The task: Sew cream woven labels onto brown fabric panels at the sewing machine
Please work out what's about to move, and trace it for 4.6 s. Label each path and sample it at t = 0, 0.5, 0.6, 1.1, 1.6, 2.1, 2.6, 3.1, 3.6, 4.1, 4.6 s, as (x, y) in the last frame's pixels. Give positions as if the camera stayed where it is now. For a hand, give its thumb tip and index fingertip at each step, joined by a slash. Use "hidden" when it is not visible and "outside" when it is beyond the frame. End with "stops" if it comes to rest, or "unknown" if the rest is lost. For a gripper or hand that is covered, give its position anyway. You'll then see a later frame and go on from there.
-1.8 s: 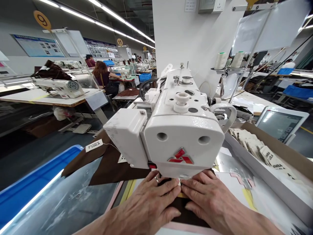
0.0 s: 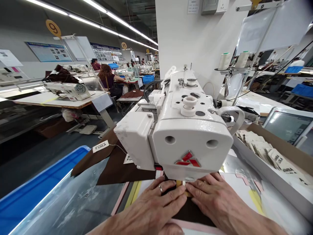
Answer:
brown fabric panel: (188, 209) (181, 192) (182, 193) (186, 196) (175, 211) (171, 210) (175, 204) (174, 203) (175, 204) (177, 204) (183, 205)
cream woven label: (184, 185) hidden hidden hidden (172, 186) (170, 184) (174, 184) (182, 184) (183, 184) (182, 183) (181, 186)
left hand: (178, 228)/(189, 197) (164, 201)/(172, 195) (165, 200)/(173, 195) (169, 209)/(176, 203) (162, 226)/(169, 218) (164, 219)/(168, 198) (175, 216)/(176, 190) (177, 220)/(185, 187) (174, 219)/(185, 186) (174, 212)/(183, 188) (174, 218)/(184, 187)
right hand: (192, 196)/(185, 189) (195, 182)/(197, 191) (194, 183)/(195, 191) (202, 195)/(194, 182) (198, 219)/(190, 198) (183, 219)/(179, 196) (184, 217)/(179, 193) (180, 213)/(179, 196) (182, 211)/(180, 198) (184, 211)/(181, 196) (202, 221)/(196, 207)

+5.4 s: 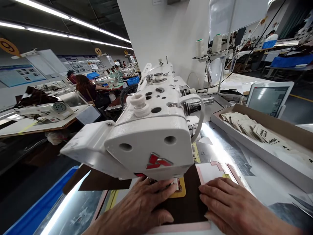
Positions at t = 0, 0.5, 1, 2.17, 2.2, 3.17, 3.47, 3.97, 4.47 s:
brown fabric panel: (184, 202) (186, 191) (187, 187) (185, 202) (186, 201) outside outside outside outside
cream woven label: (171, 185) hidden hidden (181, 180) (181, 180) outside (174, 232) outside outside
left hand: (165, 214)/(178, 186) (167, 197)/(174, 177) (169, 198)/(174, 176) (165, 219)/(171, 200) (165, 217)/(171, 200) outside outside outside outside/(138, 227)
right hand: (208, 211)/(201, 200) (208, 205)/(199, 191) (211, 206)/(201, 191) (211, 211)/(203, 197) (210, 210)/(203, 196) unknown

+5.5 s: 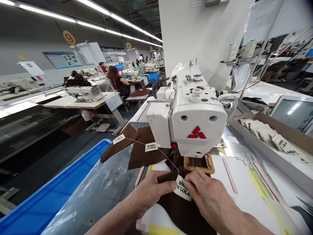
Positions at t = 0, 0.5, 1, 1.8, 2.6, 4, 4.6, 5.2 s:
cream woven label: (183, 188) (175, 181) (182, 183) (180, 179) (183, 184) (179, 181) (181, 183) (178, 180)
left hand: (180, 184)/(180, 187) (170, 181)/(169, 173) unknown
right hand: (190, 181)/(186, 186) (197, 182)/(198, 196) (188, 194)/(188, 199) (196, 198)/(199, 204) (196, 199)/(197, 207) (195, 197)/(197, 202) (193, 193)/(196, 198) (196, 190)/(199, 197)

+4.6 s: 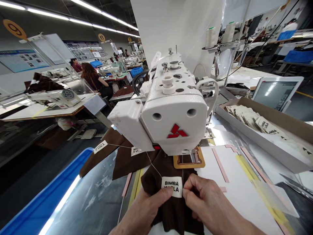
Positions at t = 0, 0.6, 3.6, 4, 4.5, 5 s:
brown fabric panel: (174, 197) (172, 196) (156, 193) (164, 190) (164, 192) (166, 194)
cream woven label: (172, 186) (168, 183) (163, 196) (163, 193) (162, 195) (164, 197)
right hand: (185, 194)/(189, 199) (187, 190)/(191, 197) (166, 195)/(164, 196) (171, 185)/(168, 192) (170, 184)/(169, 198) (169, 185)/(169, 198)

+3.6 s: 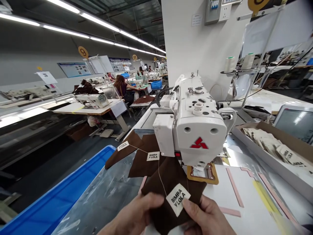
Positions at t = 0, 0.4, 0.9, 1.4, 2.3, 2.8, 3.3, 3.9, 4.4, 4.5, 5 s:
brown fabric panel: (172, 195) (179, 193) (180, 195) (181, 197) (181, 199) (181, 201) (181, 202) stops
right hand: (182, 196)/(177, 201) (186, 189)/(180, 199) (187, 188)/(182, 204) (186, 189)/(182, 204) (186, 190)/(182, 206) (186, 192)/(183, 208) (186, 192)/(182, 207) (185, 195)/(181, 207) (185, 193)/(179, 205) (185, 195)/(179, 206) (185, 196)/(180, 210)

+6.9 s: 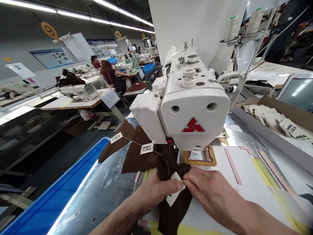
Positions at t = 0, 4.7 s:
right hand: (189, 181)/(188, 191) outside

